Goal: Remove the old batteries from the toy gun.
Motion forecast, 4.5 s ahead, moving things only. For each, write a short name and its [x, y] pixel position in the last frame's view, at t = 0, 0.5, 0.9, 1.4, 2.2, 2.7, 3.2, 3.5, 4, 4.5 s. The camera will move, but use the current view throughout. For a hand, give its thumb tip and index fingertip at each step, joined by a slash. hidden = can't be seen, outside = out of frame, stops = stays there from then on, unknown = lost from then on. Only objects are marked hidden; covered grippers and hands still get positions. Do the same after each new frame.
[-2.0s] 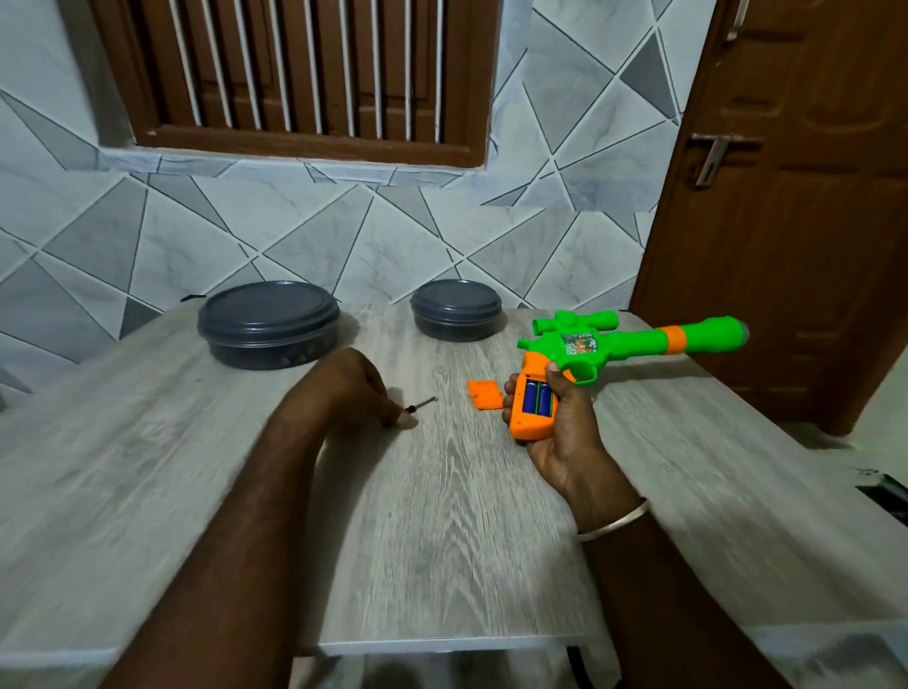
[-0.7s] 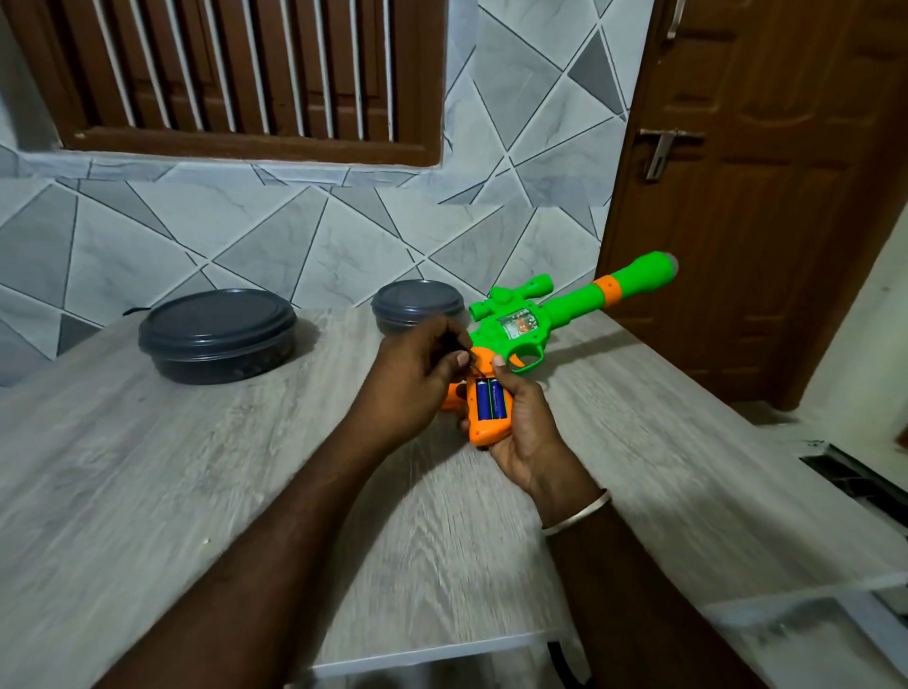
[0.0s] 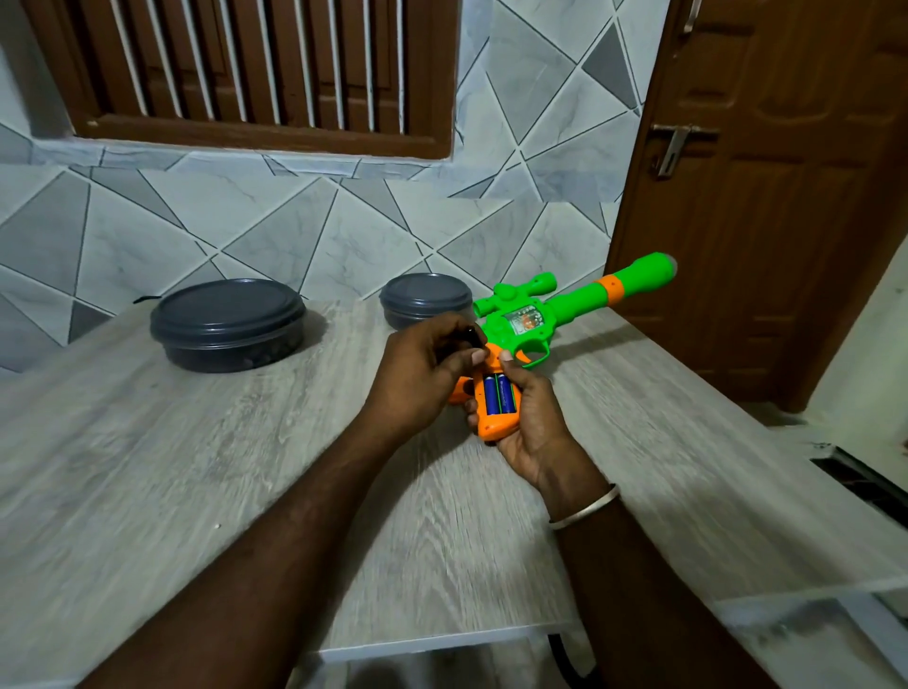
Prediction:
green and orange toy gun: [539, 317] [542, 320] [536, 316] [537, 318] [547, 319] [558, 323] [560, 324] [554, 323] stops
small black screwdriver: [478, 345] [479, 347] [464, 335] [463, 342] [471, 371] [410, 340] [432, 333] [446, 328] [493, 345] hidden
blue AA battery: [492, 395] [493, 394] [490, 397] [490, 394] [498, 390] [441, 365] [432, 408] stops
left hand: [476, 354]/[480, 343] [483, 355]/[483, 341] [464, 329]/[471, 339] [457, 330]/[466, 344] [508, 372]/[482, 384] [447, 340]/[437, 358] [428, 357]/[421, 374] [446, 315]/[450, 302] [494, 341]/[488, 333] [506, 352]/[511, 342]
right hand: [497, 353]/[469, 364] [500, 355]/[477, 355] [496, 356]/[466, 371] [496, 355]/[464, 374] [499, 354]/[474, 351] [511, 355]/[476, 369] [512, 354]/[478, 370] [508, 355]/[473, 372] [507, 350]/[481, 353] [503, 353]/[486, 352]

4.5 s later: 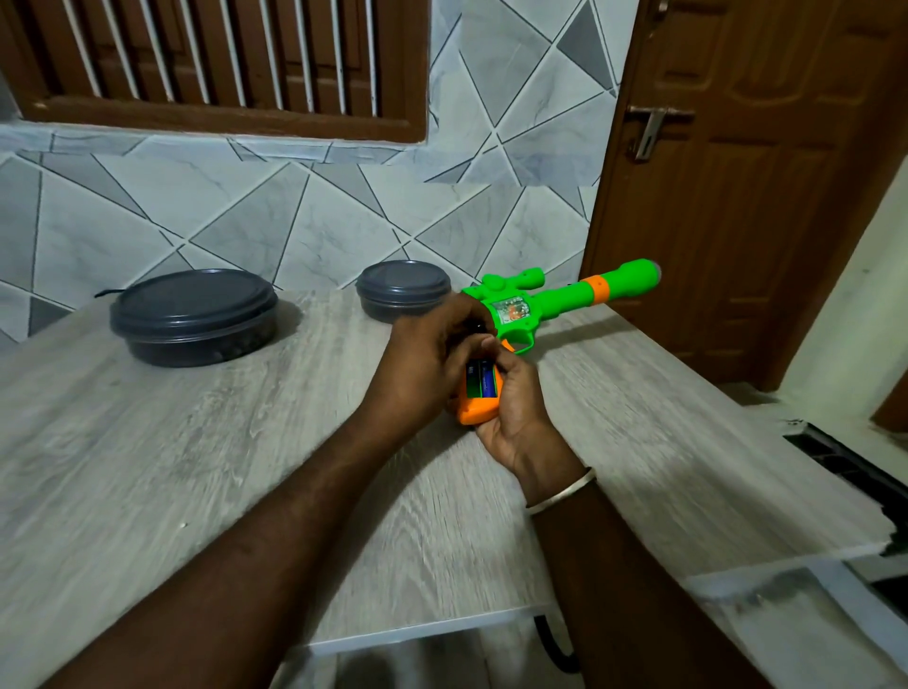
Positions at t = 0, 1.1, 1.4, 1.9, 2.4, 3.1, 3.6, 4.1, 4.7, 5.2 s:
green and orange toy gun: [528, 308] [525, 306] [517, 301] [518, 302] [528, 298] [536, 292] [534, 292] [531, 290] [538, 300] [537, 301]
small black screwdriver: hidden hidden [457, 325] [442, 318] [460, 394] [433, 389] hidden hidden hidden [404, 326]
blue AA battery: [488, 379] [485, 380] [480, 381] [482, 377] [482, 377] [483, 372] [481, 375] [466, 363] [383, 401] [390, 397]
left hand: [481, 337]/[485, 326] [479, 329]/[488, 316] [449, 314]/[456, 314] [424, 299]/[426, 286] [484, 363]/[470, 357] [452, 356]/[464, 351] [486, 354]/[475, 361] [461, 337]/[456, 349] [401, 379]/[380, 382] [407, 319]/[403, 281]
right hand: [480, 338]/[462, 337] [488, 339]/[462, 343] [488, 335]/[448, 354] [488, 339]/[445, 363] [493, 338]/[453, 338] [492, 329]/[454, 342] [490, 329]/[458, 341] [489, 328]/[453, 344] [498, 334]/[454, 355] [498, 335]/[452, 355]

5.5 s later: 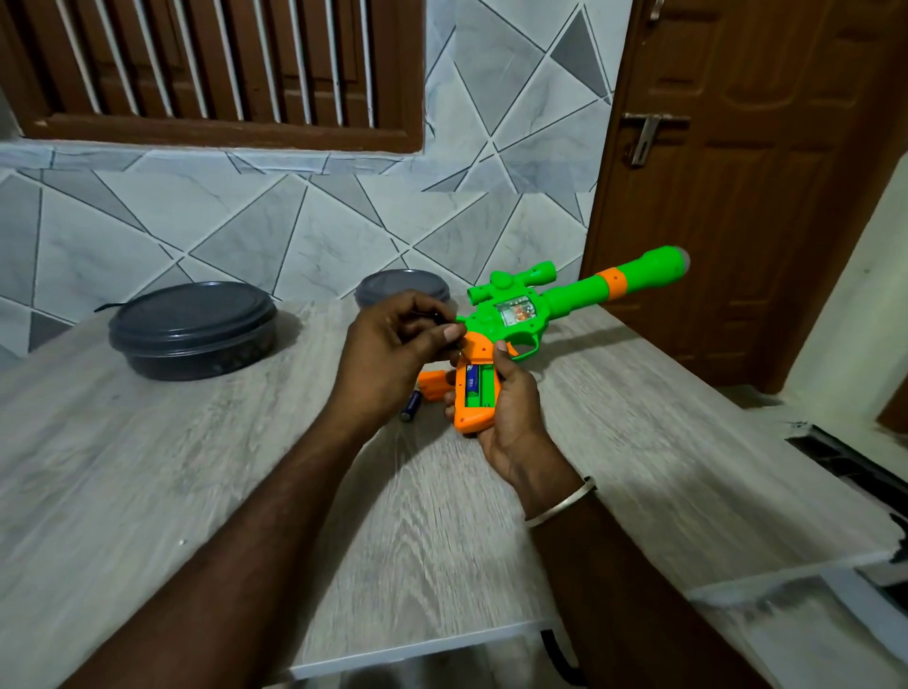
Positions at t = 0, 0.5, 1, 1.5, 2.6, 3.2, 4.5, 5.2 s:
green and orange toy gun: [532, 310] [542, 309] [536, 309] [529, 307] [514, 302] [503, 301] [534, 295] [550, 304]
small black screwdriver: [453, 342] [435, 339] [439, 338] [456, 342] [450, 333] [431, 338] [439, 403] hidden
blue AA battery: [472, 379] [472, 370] [469, 385] [467, 383] [461, 391] [457, 393] [463, 382] [361, 387]
left hand: [448, 332]/[445, 320] [424, 319]/[420, 312] [430, 320]/[428, 313] [451, 335]/[449, 324] [438, 318]/[442, 314] [421, 319]/[432, 320] [478, 373]/[461, 379] [372, 368]/[358, 372]
right hand: [492, 343]/[450, 360] [464, 380]/[450, 352] [466, 370]/[446, 368] [488, 336]/[449, 344] [474, 344]/[438, 362] [450, 359]/[426, 362] [455, 349]/[443, 360] [478, 344]/[460, 351]

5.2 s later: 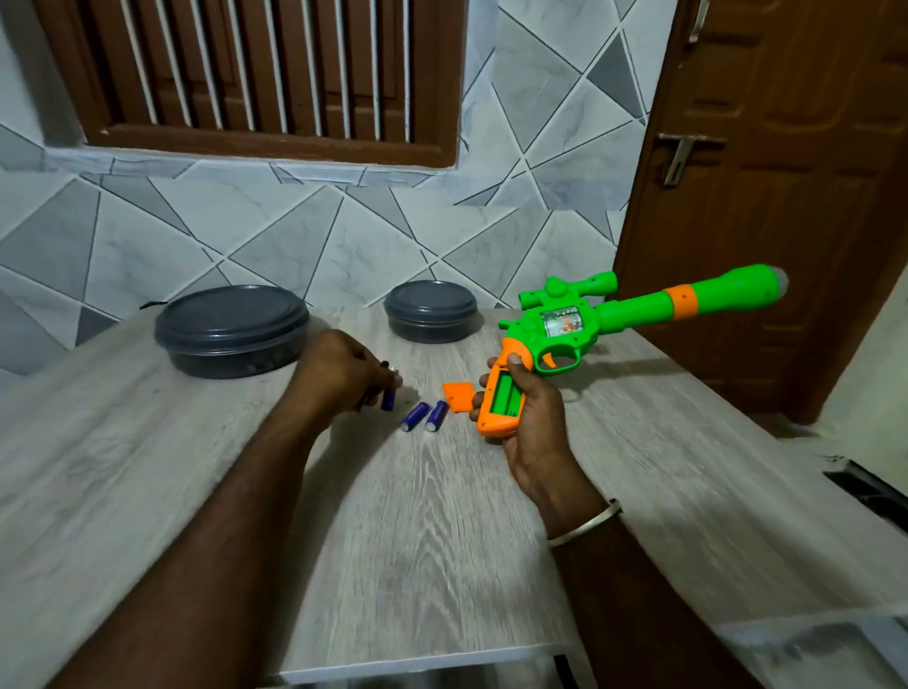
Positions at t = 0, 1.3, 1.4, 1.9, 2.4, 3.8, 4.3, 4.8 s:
green and orange toy gun: [580, 322] [590, 335] [596, 337] [605, 343] [602, 342] [640, 404] stops
small black screwdriver: hidden [447, 372] [450, 384] [466, 439] [457, 441] [448, 444] stops
left hand: [400, 377]/[387, 380] [445, 349]/[443, 345] [468, 372]/[464, 366] [448, 440]/[451, 427] [452, 445]/[445, 437] [613, 437]/[608, 384] [639, 435]/[620, 383] [630, 436]/[606, 369]
right hand: [506, 359]/[487, 365] [517, 360]/[495, 364] [523, 359]/[499, 363] [530, 359]/[506, 364] [528, 362]/[504, 364] [685, 430]/[705, 470] [822, 392]/[746, 432] [830, 391]/[755, 419]

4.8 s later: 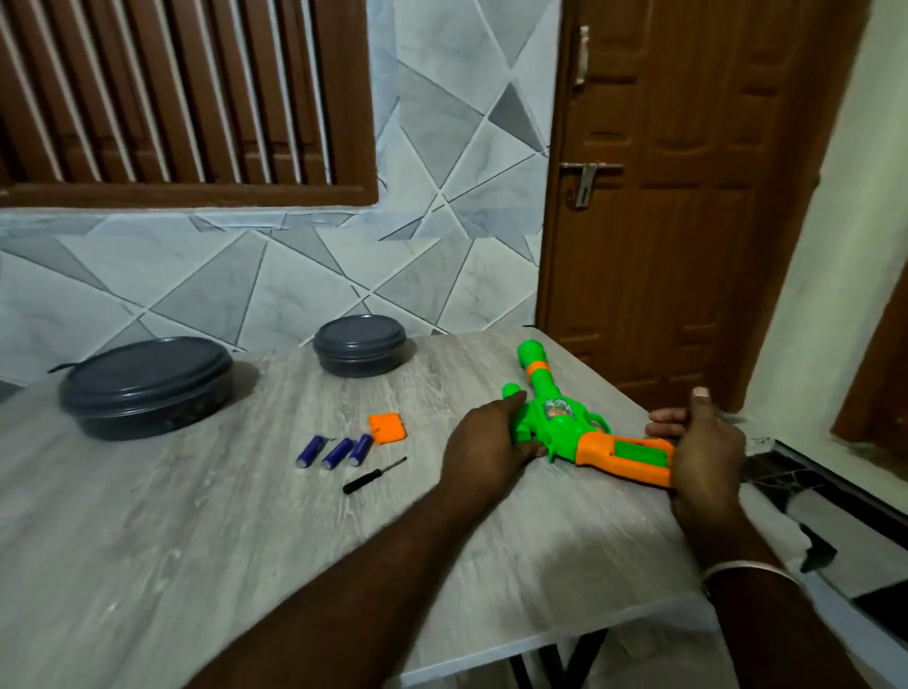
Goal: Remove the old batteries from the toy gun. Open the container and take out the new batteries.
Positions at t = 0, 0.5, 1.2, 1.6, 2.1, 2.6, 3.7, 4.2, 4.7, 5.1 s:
small clear round container: [362, 361] [362, 361] [362, 361] [368, 363] [365, 357] [392, 504] [416, 548] [419, 550] [426, 545] [431, 488]
small grey round lid: [359, 335] [359, 335] [359, 335] [362, 335] [358, 317] [384, 439] [417, 488] [416, 492] [411, 455] [273, 389]
left hand: [545, 447]/[521, 386] [484, 398]/[471, 380] [319, 321]/[296, 327] [332, 327]/[320, 337] [317, 319]/[327, 327] [323, 423]/[333, 449] [399, 406]/[356, 417] [395, 395]/[376, 428] [375, 353]/[378, 404] [160, 311]/[201, 368]
right hand: [703, 387]/[651, 418] [706, 367]/[661, 375] [405, 313]/[414, 324] [381, 318]/[390, 332] [392, 301]/[396, 308] [437, 423]/[447, 417] [478, 454]/[481, 438] [493, 463]/[480, 446] [502, 457]/[476, 443] [494, 468]/[499, 437]

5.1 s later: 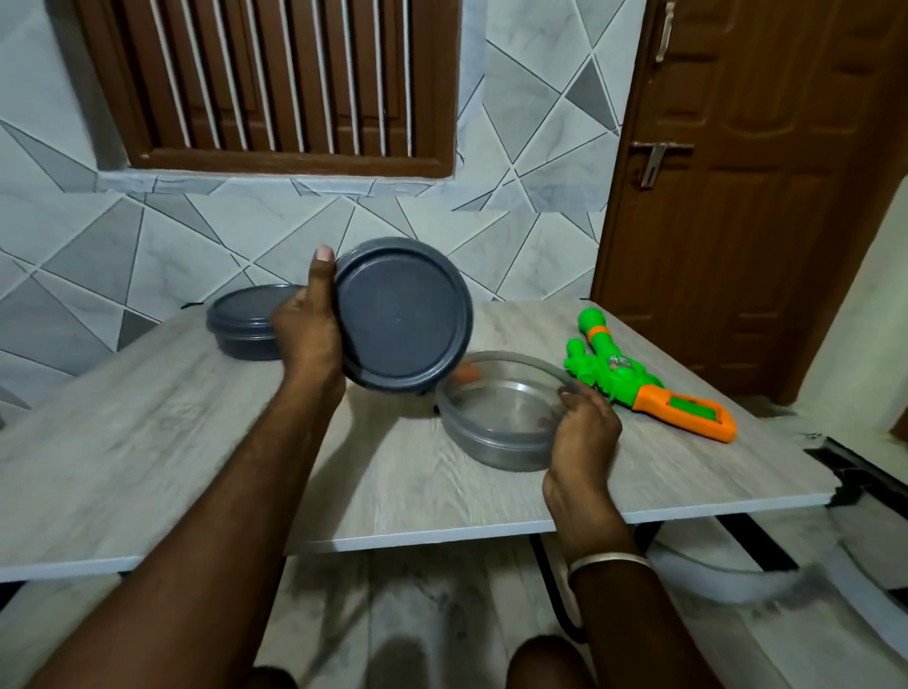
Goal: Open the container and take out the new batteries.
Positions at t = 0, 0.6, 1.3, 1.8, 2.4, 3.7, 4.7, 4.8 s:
blue AA battery: [436, 379] [436, 379] [436, 379] hidden hidden [461, 313] [489, 409] [488, 410]
blue AA battery: [417, 374] [417, 374] [417, 374] hidden hidden hidden [535, 443] [525, 444]
small grey round lid: [399, 315] [335, 372] stops
left hand: [325, 248]/[348, 295] [395, 375]/[388, 384] [407, 368]/[397, 366] [452, 391]/[439, 392] [444, 388]/[438, 395] [451, 323]/[463, 302] [477, 345]/[476, 345] [430, 349]/[424, 344]

